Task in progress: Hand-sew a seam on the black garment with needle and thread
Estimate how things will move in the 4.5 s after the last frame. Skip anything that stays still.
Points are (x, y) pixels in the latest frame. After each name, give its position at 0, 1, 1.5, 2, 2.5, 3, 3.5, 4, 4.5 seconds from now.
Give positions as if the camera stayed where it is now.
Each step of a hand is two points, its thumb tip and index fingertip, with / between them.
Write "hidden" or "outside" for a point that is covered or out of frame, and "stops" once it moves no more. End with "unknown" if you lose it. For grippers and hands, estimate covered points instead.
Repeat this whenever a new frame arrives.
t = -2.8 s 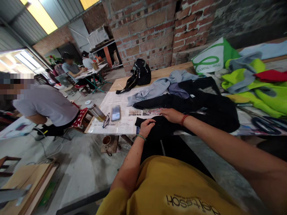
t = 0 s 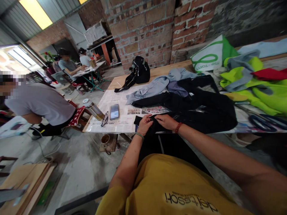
sewing needle with thread: (154, 118) (157, 117) (154, 121) (156, 120) (154, 119) (160, 101) (196, 82) (225, 71) (226, 74)
left hand: (155, 122)/(152, 115) (155, 122)/(153, 120) stops
right hand: (157, 120)/(156, 123) (161, 116)/(154, 111) (156, 124)/(155, 122) (157, 120)/(156, 122) (155, 120)/(154, 121) (160, 98)/(160, 101) (199, 78)/(198, 81) (232, 66)/(229, 69) (233, 73)/(224, 73)

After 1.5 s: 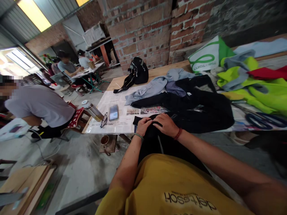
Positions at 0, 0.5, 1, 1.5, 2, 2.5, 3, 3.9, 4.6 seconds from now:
sewing needle with thread: (153, 121) (155, 120) (153, 119) (158, 101) (192, 82) (220, 71) (221, 74) (152, 125) (155, 124)
right hand: (154, 124)/(153, 123) (156, 120)/(155, 122) (154, 120)/(152, 121) (158, 99)/(158, 102) (194, 78)/(194, 81) (226, 67)/(223, 69) (227, 73)/(219, 73) (154, 127)/(151, 129) (155, 125)/(155, 129)

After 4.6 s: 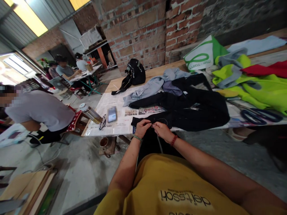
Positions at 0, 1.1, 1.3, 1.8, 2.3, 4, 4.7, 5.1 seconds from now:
sewing needle with thread: (152, 124) (166, 121) (159, 116) (155, 125) (154, 126) (164, 83) (174, 79) (174, 90)
left hand: (151, 124)/(151, 122) (152, 129)/(153, 127) (154, 130)/(154, 128) (154, 130)/(154, 128) (155, 129)/(154, 128) (152, 131)/(150, 132) stops
right hand: (153, 125)/(152, 128) (165, 121)/(165, 122) (161, 118)/(160, 120) (156, 124)/(155, 125) (155, 126)/(156, 125) (167, 85)/(163, 84) (173, 81)/(172, 79) unknown

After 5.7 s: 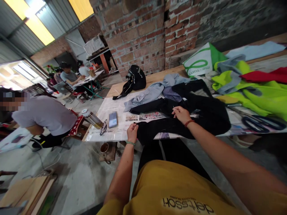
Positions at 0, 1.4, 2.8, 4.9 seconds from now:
black garment: (201, 118) (214, 114) (190, 116) (189, 112)
sewing needle with thread: (173, 110) (189, 104) (198, 118) (221, 100)
left hand: (138, 124)/(138, 125) (142, 124)/(141, 125) (136, 129)/(141, 127) (169, 116)/(166, 118)
right hand: (173, 108)/(172, 109) (190, 103)/(190, 104) (200, 120)/(199, 121) (222, 99)/(223, 100)

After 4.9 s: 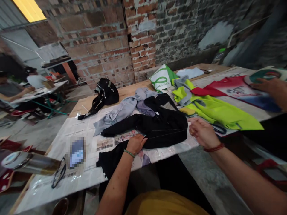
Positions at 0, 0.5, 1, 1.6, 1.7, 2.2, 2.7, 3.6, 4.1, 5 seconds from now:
black garment: (164, 130) (161, 132) (160, 132) (159, 132) (161, 131) (165, 135) (162, 138) (167, 137) (170, 139) (168, 141)
sewing needle with thread: (188, 121) (198, 128) (208, 136) (161, 127) (169, 121) (178, 113) (173, 123) (177, 122) (164, 119) (184, 148)
left hand: (146, 138)/(143, 140) (146, 139)/(143, 140) (146, 138)/(143, 140) (114, 163)/(118, 151) (113, 160)/(119, 154) (105, 146)/(107, 144) (109, 156)/(108, 148) (127, 150)/(126, 147) (120, 146)/(127, 143) (104, 171)/(112, 168)

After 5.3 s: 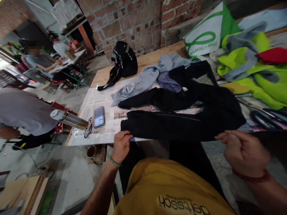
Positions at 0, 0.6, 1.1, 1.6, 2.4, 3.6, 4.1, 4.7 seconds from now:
black garment: (201, 124) (197, 135) stops
sewing needle with thread: (220, 137) (173, 156) (166, 147) (178, 152) (194, 138) (208, 127) (192, 134) (189, 135)
left hand: (127, 139)/(133, 137) (172, 163)/(174, 163) (164, 154)/(167, 148) (178, 164)/(181, 161) (173, 164)/(175, 157) (165, 156)/(170, 151) (180, 165)/(173, 142) (179, 155)/(182, 145)
right hand: (224, 133)/(219, 137) (178, 155)/(173, 154) (183, 142)/(180, 145) (181, 149)/(177, 147) (195, 137)/(192, 135) (206, 130)/(205, 126) (196, 134)/(193, 132) (192, 137)/(188, 134)

